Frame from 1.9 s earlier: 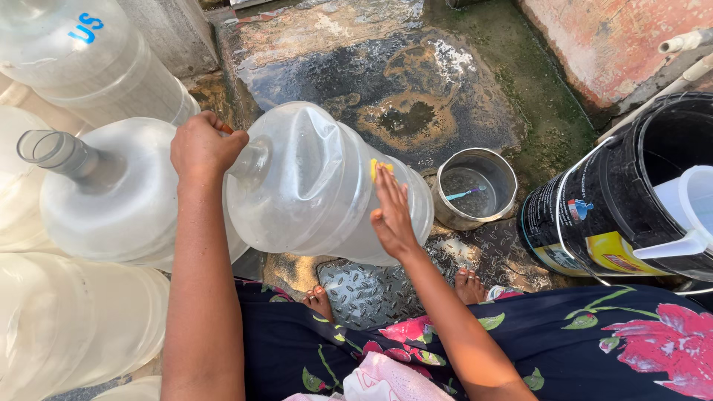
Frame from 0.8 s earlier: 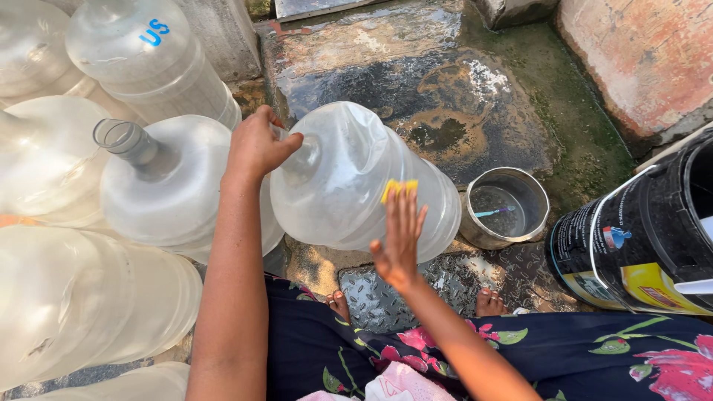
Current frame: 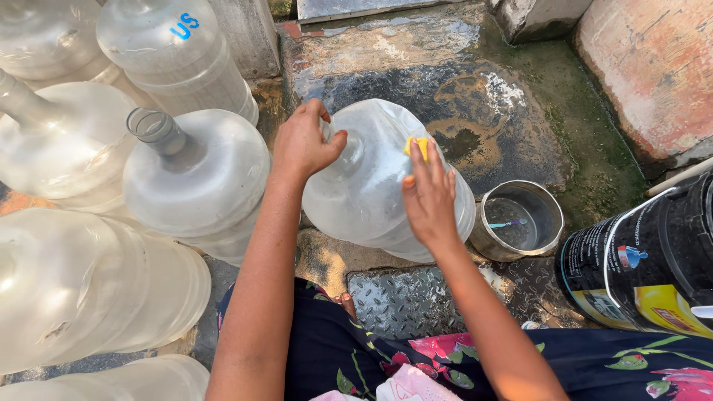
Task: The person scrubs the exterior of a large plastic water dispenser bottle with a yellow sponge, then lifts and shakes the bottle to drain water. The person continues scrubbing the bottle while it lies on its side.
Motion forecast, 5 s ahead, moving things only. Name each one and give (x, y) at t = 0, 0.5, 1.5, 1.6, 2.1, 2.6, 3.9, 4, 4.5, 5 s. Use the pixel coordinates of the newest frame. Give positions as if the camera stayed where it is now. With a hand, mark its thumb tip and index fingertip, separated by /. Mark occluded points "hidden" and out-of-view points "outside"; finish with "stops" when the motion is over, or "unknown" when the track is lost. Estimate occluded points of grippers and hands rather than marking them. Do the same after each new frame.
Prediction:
large clear dented water bottle: (384, 182) (376, 179) (386, 175) (388, 175) (391, 176) (402, 175) (386, 173) (386, 174) (391, 174) (393, 171)
yellow sponge: (418, 147) (388, 161) (417, 183) (389, 229) (449, 186) (467, 185) hidden hidden hidden (435, 194)
left hand: (341, 137)/(323, 123) (346, 129)/(325, 120) (344, 124)/(322, 119) (343, 124)/(321, 116) (339, 129)/(320, 119) (348, 134)/(331, 125) (328, 131)/(320, 121) stops
right hand: (406, 180)/(414, 143) (349, 214)/(368, 160) (386, 234)/(411, 181) (355, 269)/(384, 223) (424, 218)/(449, 184) (458, 210)/(468, 184) (468, 205)/(467, 207) (476, 207)/(468, 210) (474, 234)/(459, 237) (416, 237)/(431, 199)

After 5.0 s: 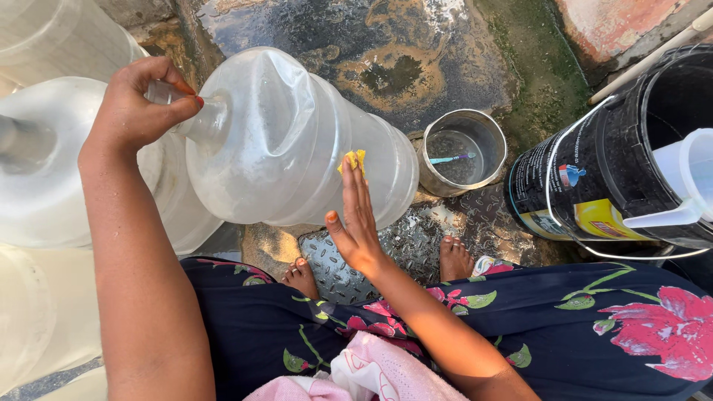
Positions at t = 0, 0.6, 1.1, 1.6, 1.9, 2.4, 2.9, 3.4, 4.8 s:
large clear dented water bottle: (299, 143) (303, 146) (304, 141) (300, 134) (296, 130) (287, 143) (286, 157) (290, 153) (295, 152)
yellow sponge: (352, 163) (347, 145) (397, 163) (412, 153) (382, 151) (402, 162) (418, 171) (366, 168) (370, 165)
left hand: (197, 107)/(182, 99) (201, 117)/(191, 107) (202, 101)/(186, 96) (193, 102)/(178, 101) (189, 103)/(175, 101) (184, 117)/(170, 111) (174, 118)/(154, 121) (177, 120)/(159, 121) (187, 107)/(171, 111)
right hand: (334, 218)/(352, 166) (344, 206)/(343, 147) (370, 177)/(393, 154) (409, 157)/(419, 142) (366, 190)/(382, 155) (440, 168)/(409, 164) (435, 172)/(419, 166) (354, 206)/(375, 163) (361, 203)/(376, 164)

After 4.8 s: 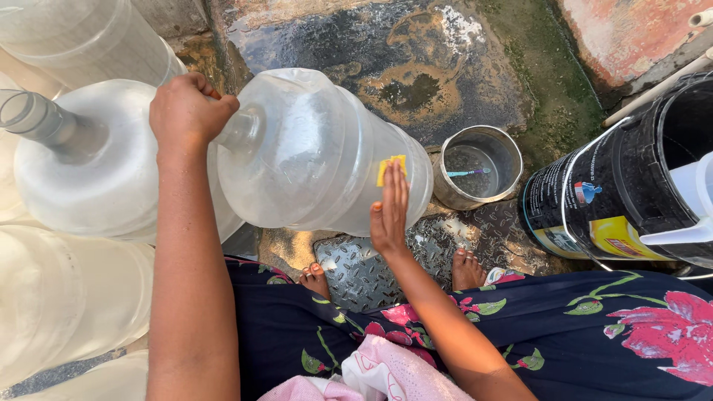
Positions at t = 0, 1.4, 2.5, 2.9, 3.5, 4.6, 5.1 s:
large clear dented water bottle: (321, 154) (323, 148) (345, 150) (344, 142) (333, 146) (338, 165) (342, 163)
yellow sponge: (391, 169) (378, 139) (367, 191) (340, 179) (335, 142) (298, 200) (310, 221)
left hand: (227, 106)/(212, 108) (257, 108)/(223, 83) (302, 102)/(272, 80) (301, 93)/(265, 77) (320, 106)/(306, 95) (298, 97)/(284, 92) (293, 94)/(281, 92)
right hand: (381, 204)/(395, 170) (371, 180)/(381, 132) (336, 247)/(351, 190) (310, 257)/(314, 190) (288, 206)/(329, 138) (283, 267)/(281, 213) (292, 277)/(287, 236)

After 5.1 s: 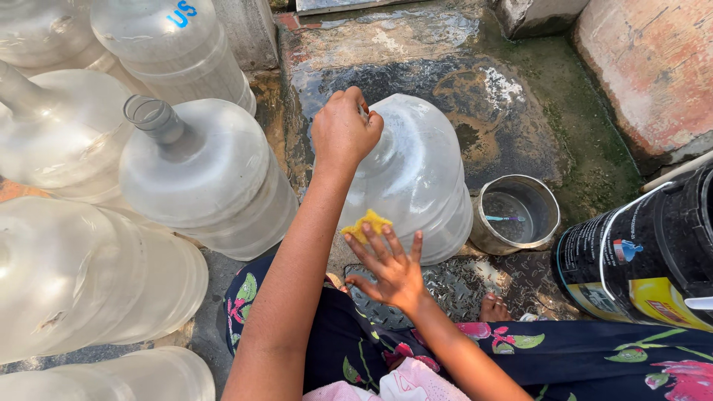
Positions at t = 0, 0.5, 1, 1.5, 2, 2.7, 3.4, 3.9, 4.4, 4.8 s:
large clear dented water bottle: (403, 178) (402, 175) (400, 176) (390, 175) (396, 174) (398, 176) (393, 170) (388, 181) (387, 170) (386, 169)
yellow sponge: (367, 226) (435, 196) (455, 164) (432, 189) (440, 193) (440, 177) (452, 203) (454, 204) (455, 205) (463, 216)
left hand: (372, 116)/(362, 113) (361, 112)/(352, 110) (359, 114)/(351, 111) (341, 120)/(335, 117) (341, 118)/(335, 116) (342, 121)/(334, 116) (330, 114)/(322, 112) (330, 120)/(320, 115) (326, 116)/(316, 109) (325, 111)/(318, 107)
right hand: (343, 275)/(346, 236) (403, 244)/(431, 197) (437, 206)/(454, 166) (411, 242)/(429, 195) (433, 248)/(439, 195) (445, 229)/(445, 183) (434, 235)/(449, 207) (493, 235)/(449, 239) (440, 226)/(455, 204) (483, 238)/(450, 239)

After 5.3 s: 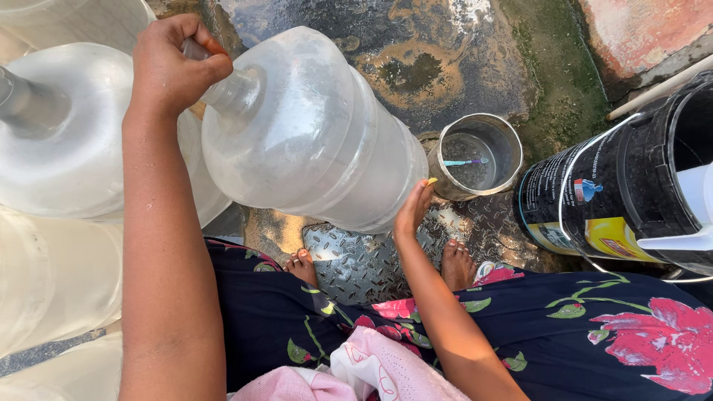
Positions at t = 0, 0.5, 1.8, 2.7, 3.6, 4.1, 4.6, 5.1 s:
large clear dented water bottle: (312, 131) (311, 132) (309, 129) (311, 112) (313, 113) (315, 110) (315, 116) (311, 126)
yellow sponge: (430, 182) (408, 154) (384, 167) (371, 147) (412, 138) (388, 138) (369, 156) hidden
left hand: (222, 64)/(208, 57) (219, 66)/(212, 56) (223, 59)/(214, 53) (229, 55)/(214, 52) (224, 60)/(211, 57) (220, 62)/(210, 59) (217, 65)/(206, 63) (209, 70)/(201, 67)
right hand: (425, 182)/(434, 181) (406, 171)/(412, 150) (353, 203)/(388, 165) (338, 186)/(375, 140) (393, 155)/(412, 129) (371, 184)/(390, 136) (349, 204)/(369, 157) (450, 177)/(409, 178)

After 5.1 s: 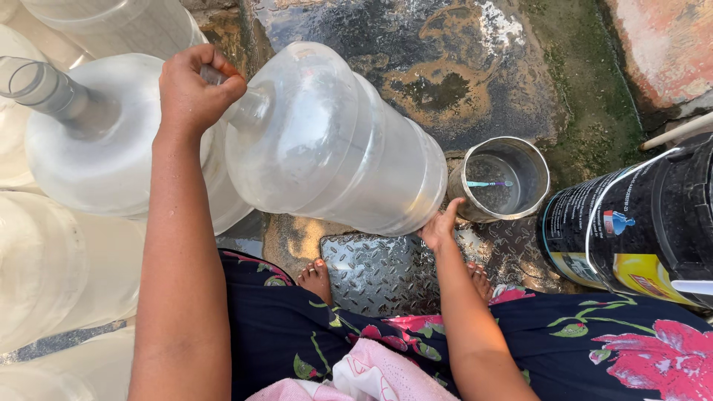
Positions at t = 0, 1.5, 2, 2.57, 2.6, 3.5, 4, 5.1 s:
large clear dented water bottle: (331, 139) (327, 148) (326, 144) (326, 142) (326, 142) (326, 140) (339, 122) (360, 125)
yellow sponge: hidden hidden (421, 199) (407, 186) (398, 185) (389, 110) (390, 155) (376, 187)
left hand: (236, 80)/(229, 76) (230, 85)/(210, 90) (227, 83)/(213, 88) (226, 77)/(215, 81) (226, 76)/(215, 80) (256, 64)/(238, 65) (251, 58)/(233, 52) (258, 63)/(242, 54)
right hand: (465, 197)/(423, 194) (473, 200)/(437, 199) (410, 211)/(424, 195) (396, 215)/(415, 183) (384, 220)/(406, 183) (430, 141)/(405, 100) (357, 210)/(389, 152) (333, 242)/(374, 184)

